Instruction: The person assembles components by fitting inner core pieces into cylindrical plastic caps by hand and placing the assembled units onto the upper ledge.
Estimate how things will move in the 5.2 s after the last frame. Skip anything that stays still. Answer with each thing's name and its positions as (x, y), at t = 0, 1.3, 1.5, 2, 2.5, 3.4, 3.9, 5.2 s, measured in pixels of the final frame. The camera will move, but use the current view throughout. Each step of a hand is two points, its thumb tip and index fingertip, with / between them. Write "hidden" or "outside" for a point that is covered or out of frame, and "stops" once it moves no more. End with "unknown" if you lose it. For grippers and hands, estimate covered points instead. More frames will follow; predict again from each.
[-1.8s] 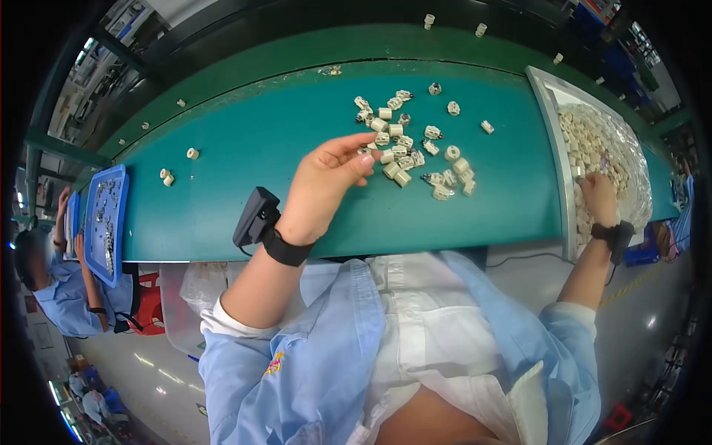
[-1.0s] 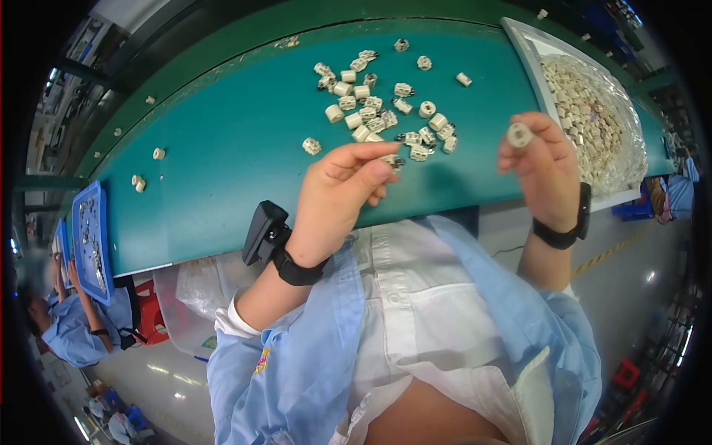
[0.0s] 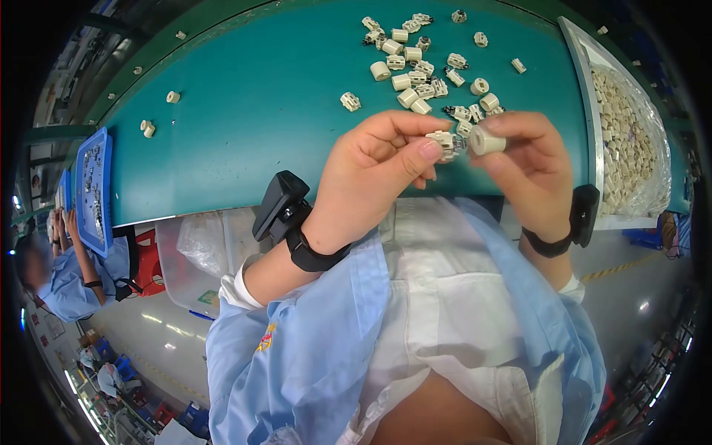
cream core piece with metal contacts: (445, 145) (437, 141) (434, 124) outside outside outside stops
cream cylindrical plastic cap: (486, 140) (453, 131) (449, 117) outside outside outside outside outside
cream core piece with metal contacts: (180, 34) (180, 34) (180, 34) (180, 34) (211, 12) (385, 90) (372, 83) (311, 64)
left hand: (430, 141)/(443, 126) (426, 141)/(422, 136) (419, 120)/(418, 119) outside (222, 11)/(210, 12) (390, 102)/(391, 79) (371, 97)/(372, 71) (323, 82)/(324, 66)
right hand: (491, 161)/(491, 125) (451, 155)/(448, 121) (447, 142)/(440, 112) outside outside (619, 162)/(621, 157) (612, 79)/(614, 74) outside

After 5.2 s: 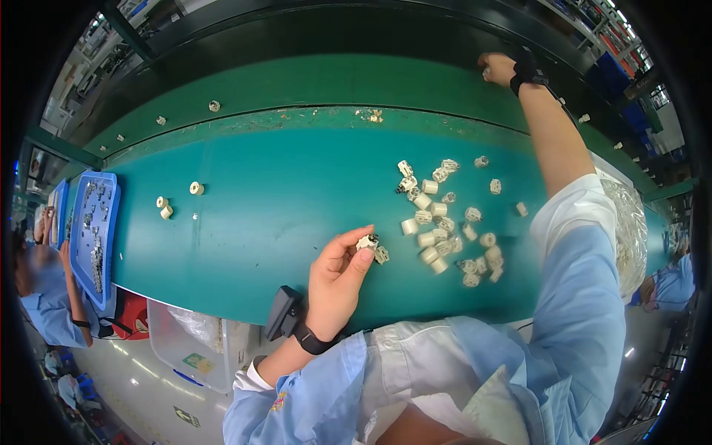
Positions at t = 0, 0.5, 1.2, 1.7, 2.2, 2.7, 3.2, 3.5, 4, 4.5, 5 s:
cream cylindrical plastic cap: (486, 75) (495, 75) (508, 76) (517, 78) stops
cream core piece with metal contacts: (367, 243) (365, 241) (368, 241) (367, 246) (412, 290) (424, 296) (464, 305) (476, 319) (468, 324) (463, 328) (461, 329)
cream cylindrical plastic cap: hidden hidden hidden hidden hidden hidden (580, 272) (520, 295) (492, 310) (484, 322) (474, 323)
left hand: (370, 252)/(370, 230) (368, 250)/(368, 228) (371, 251)/(371, 229) (370, 255)/(369, 233) (416, 304)/(415, 282) (428, 308)/(428, 286) (469, 318)/(470, 294) (478, 332)/(483, 310) (465, 342)/(470, 321) (446, 338)/(455, 342) (453, 338)/(455, 343)
right hand: (488, 75)/(480, 60) (496, 76)/(492, 71) (490, 66)/(488, 51) (595, 175)/(596, 171) (595, 255)/(599, 246) (598, 262)/(598, 253) (585, 294)/(587, 272) (524, 326)/(521, 298) (490, 338)/(498, 313) (481, 352)/(489, 327) (465, 348)/(472, 329)

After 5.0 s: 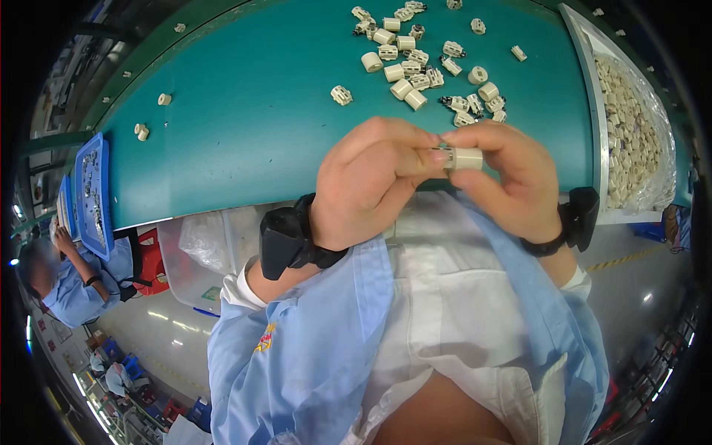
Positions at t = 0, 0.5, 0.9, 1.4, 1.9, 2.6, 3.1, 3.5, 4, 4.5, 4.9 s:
cream core piece with metal contacts: (444, 158) outside outside outside outside hidden hidden hidden hidden hidden hidden
cream cylindrical plastic cap: (467, 159) outside outside outside outside hidden hidden hidden hidden hidden hidden
cream core piece with metal contacts: (207, 10) (207, 10) outside outside (340, 35) (413, 131) (416, 131) (424, 151) (406, 140) (409, 137) (413, 139)
cream cylindrical plastic cap: hidden hidden hidden hidden hidden hidden (634, 128) (487, 146) (467, 135) (471, 128) (466, 133)
left hand: (432, 167)/(428, 164) (345, 15)/outside outside outside (351, 31)/(353, 18) (436, 139)/(437, 122) (418, 149)/(415, 124) (409, 163)/(411, 141) (400, 146)/(406, 123) (390, 135)/(399, 120) (390, 135)/(405, 125)
right hand: (450, 179)/(453, 143) outside outside unknown

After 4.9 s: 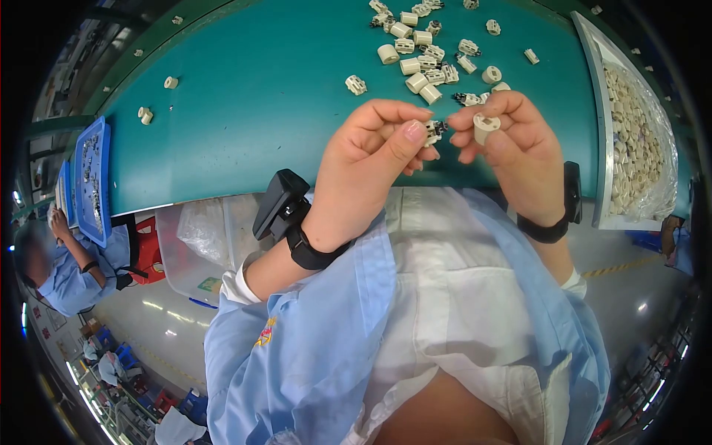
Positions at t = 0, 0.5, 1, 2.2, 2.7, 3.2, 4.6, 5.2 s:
cream core piece with metal contacts: (432, 131) (436, 135) (438, 136) (441, 138) (445, 142) (445, 147) hidden outside
cream cylindrical plastic cap: (486, 128) (477, 132) (469, 127) (466, 136) (466, 131) (457, 146) outside outside
cream core piece with metal contacts: (177, 20) (177, 20) hidden hidden hidden hidden outside outside
left hand: (413, 124)/(426, 115) (408, 127)/(422, 118) (405, 129)/(420, 120) (411, 132)/(421, 122) (410, 129)/(423, 129) (421, 138)/(421, 138) outside outside
right hand: (492, 132)/(471, 98) (478, 149)/(474, 110) (464, 142)/(457, 102) (454, 153)/(457, 116) (459, 147)/(453, 113) (450, 163)/(446, 130) outside outside

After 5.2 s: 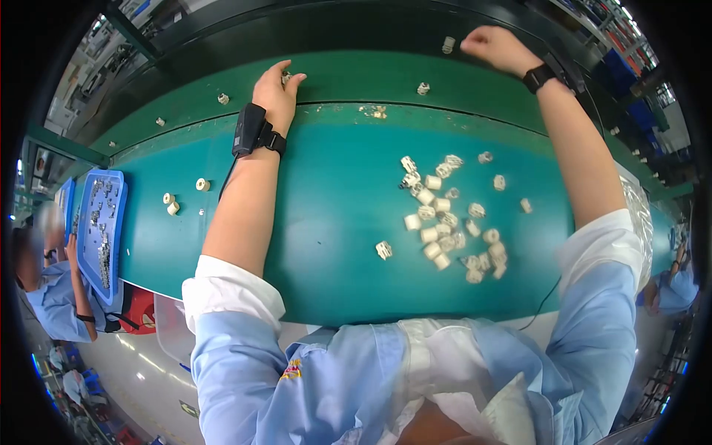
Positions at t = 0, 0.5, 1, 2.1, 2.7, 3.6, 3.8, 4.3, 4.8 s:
cream core piece with metal contacts: (286, 78) (372, 158) (365, 217) (403, 251) (431, 256) (435, 258) (436, 266) (433, 276) (440, 274)
cream core piece with metal contacts: (424, 88) (434, 90) (435, 139) stops
cream cylindrical plastic cap: hidden hidden hidden (599, 249) (521, 292) (474, 295) (468, 298) (456, 309) (460, 310)
left hand: (301, 74)/(287, 65) (405, 198)/(407, 187) (387, 270)/(390, 246) (432, 309)/(432, 292) (458, 317)/(463, 297) (430, 319)/(441, 306) (430, 322)/(438, 319) (432, 329)/(432, 324) (437, 326)/(434, 317)
right hand: (463, 47)/(469, 44) (444, 94)/(445, 71) (436, 156)/(432, 135) (596, 257)/(600, 247) (531, 317)/(535, 286) (479, 326)/(479, 300) (469, 328)/(472, 313) (461, 333)/(458, 326) (452, 334)/(453, 318)

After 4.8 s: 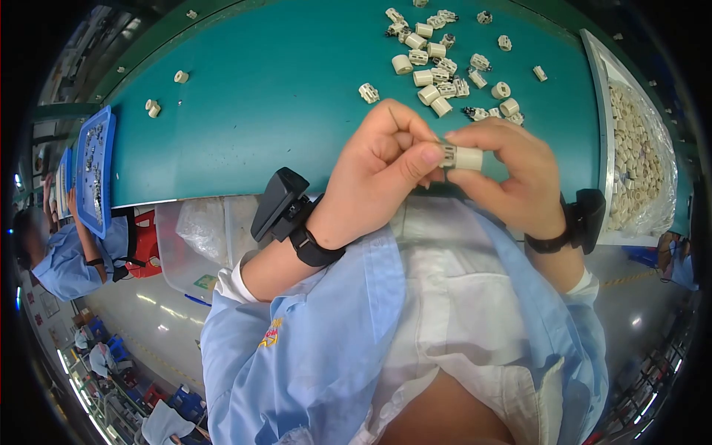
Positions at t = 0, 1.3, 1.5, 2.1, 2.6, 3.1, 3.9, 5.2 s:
cream core piece with metal contacts: (447, 155) outside outside outside hidden hidden hidden hidden
cream cylindrical plastic cap: (468, 159) outside outside outside hidden hidden hidden hidden
cream core piece with metal contacts: hidden outside outside (421, 122) (449, 149) (467, 166) (454, 165) (442, 162)
cream cylindrical plastic cap: hidden hidden hidden hidden (639, 182) (513, 167) (487, 170) (471, 166)
left hand: (432, 144)/(428, 139) outside outside (450, 142)/(452, 114) (463, 165)/(467, 134) (466, 179)/(466, 148) (430, 171)/(438, 172) (429, 165)/(425, 167)

